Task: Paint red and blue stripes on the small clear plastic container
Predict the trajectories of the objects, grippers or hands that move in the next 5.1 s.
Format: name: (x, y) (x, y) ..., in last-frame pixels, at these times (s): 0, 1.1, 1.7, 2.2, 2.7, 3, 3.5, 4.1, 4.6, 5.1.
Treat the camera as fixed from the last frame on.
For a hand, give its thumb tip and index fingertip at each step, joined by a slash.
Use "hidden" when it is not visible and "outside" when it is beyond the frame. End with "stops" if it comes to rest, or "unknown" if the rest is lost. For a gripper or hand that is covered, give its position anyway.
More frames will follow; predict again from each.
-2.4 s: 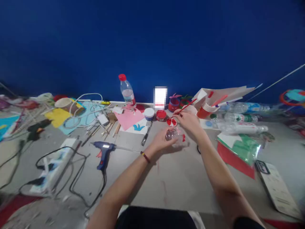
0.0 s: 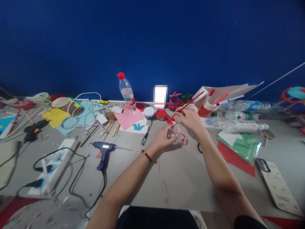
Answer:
small clear plastic container: hidden (177, 135) (177, 135) (177, 136) (172, 134) (168, 133) (155, 137) (156, 140) stops
long red paintbrush: (187, 105) (184, 106) (187, 105) (184, 105) (209, 99) (215, 104) (203, 131) (196, 144) (198, 143) (199, 144)
right hand: (178, 112)/(175, 116) (177, 114)/(174, 118) (178, 112)/(176, 115) (177, 115)/(177, 119) (186, 106)/(186, 108) (198, 104)/(199, 107) (193, 126)/(194, 132) (187, 140)/(186, 141) stops

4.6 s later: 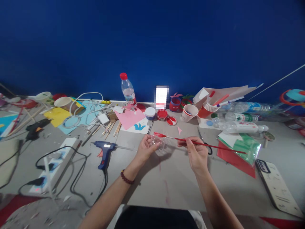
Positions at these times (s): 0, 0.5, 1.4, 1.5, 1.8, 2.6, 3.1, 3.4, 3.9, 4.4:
long red paintbrush: (199, 143) (201, 144) (204, 146) (204, 145) (205, 146) (202, 145) (207, 146) (204, 146) (204, 146) (207, 146)

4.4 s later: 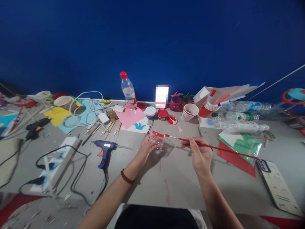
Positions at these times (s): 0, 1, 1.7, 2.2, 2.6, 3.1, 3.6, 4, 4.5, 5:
small clear plastic container: (157, 140) (157, 139) (158, 140) (158, 140) (158, 140) (157, 139) (157, 140) (156, 139) (163, 145) (180, 136)
long red paintbrush: (208, 146) (209, 146) (205, 147) (204, 148) (206, 149) (206, 149) (205, 149) (211, 150) (238, 138) (193, 104)
left hand: (157, 139)/(156, 138) (159, 141)/(159, 137) (159, 141)/(160, 139) (161, 141)/(161, 140) (160, 141)/(160, 139) (160, 140)/(161, 138) (161, 141)/(160, 139) (157, 139)/(159, 136) (170, 151)/(168, 140) (183, 146)/(180, 130)
right hand: (191, 140)/(190, 142) (191, 140)/(190, 141) (187, 141)/(187, 143) (188, 142)/(187, 143) (187, 141)/(186, 143) (189, 141)/(188, 143) (185, 142)/(185, 144) (189, 140)/(189, 142) (207, 132)/(206, 132) (180, 111)/(178, 113)

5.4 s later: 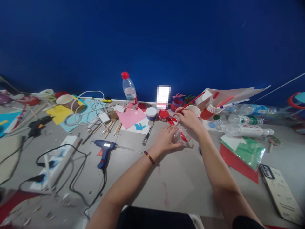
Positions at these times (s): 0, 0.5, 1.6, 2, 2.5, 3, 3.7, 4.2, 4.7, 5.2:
long red paintbrush: (187, 105) (186, 105) (186, 105) (187, 104) (189, 104) (188, 103) (187, 104) (187, 104) (187, 103) (205, 99)
right hand: (177, 113)/(174, 116) (177, 114)/(175, 117) (176, 114)/(175, 118) (176, 113)/(175, 116) (177, 112)/(176, 116) (177, 113)/(176, 116) (176, 113)/(175, 116) (178, 113)/(176, 116) (177, 113)/(177, 116) (182, 106)/(183, 109)

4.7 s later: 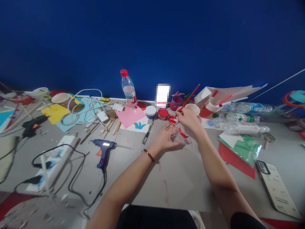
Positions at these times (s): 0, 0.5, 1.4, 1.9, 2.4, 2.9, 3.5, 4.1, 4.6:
small clear plastic container: (180, 135) (179, 134) (165, 135) (158, 140) stops
long red paintbrush: (187, 101) (204, 97) (224, 121) (211, 149) (212, 153) (212, 153) (209, 153) (215, 156) (212, 156)
left hand: (183, 143)/(179, 127) (182, 143)/(180, 127) (167, 140)/(168, 134) (163, 143)/(160, 136) (165, 145)/(160, 137) (164, 145)/(158, 141) (164, 146)/(160, 137) (161, 144)/(157, 139) (163, 146)/(158, 135)
right hand: (177, 112)/(176, 114) (182, 104)/(182, 108) (215, 113)/(207, 118) (193, 140)/(193, 142) (188, 143)/(187, 145) (187, 143)/(185, 145) (183, 143)/(182, 146) stops

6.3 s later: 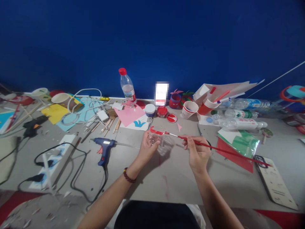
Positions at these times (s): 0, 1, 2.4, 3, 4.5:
small clear plastic container: (155, 137) (158, 138) (159, 138) (159, 138) (180, 134)
long red paintbrush: (213, 148) (212, 146) (217, 149) (215, 151) (205, 99)
left hand: (160, 140)/(155, 134) (162, 141)/(156, 137) (161, 142)/(158, 137) (161, 141)/(158, 138) (181, 142)/(180, 127)
right hand: (188, 138)/(187, 142) (190, 138)/(189, 142) (190, 138)/(188, 143) (188, 140)/(185, 145) (183, 106)/(181, 107)

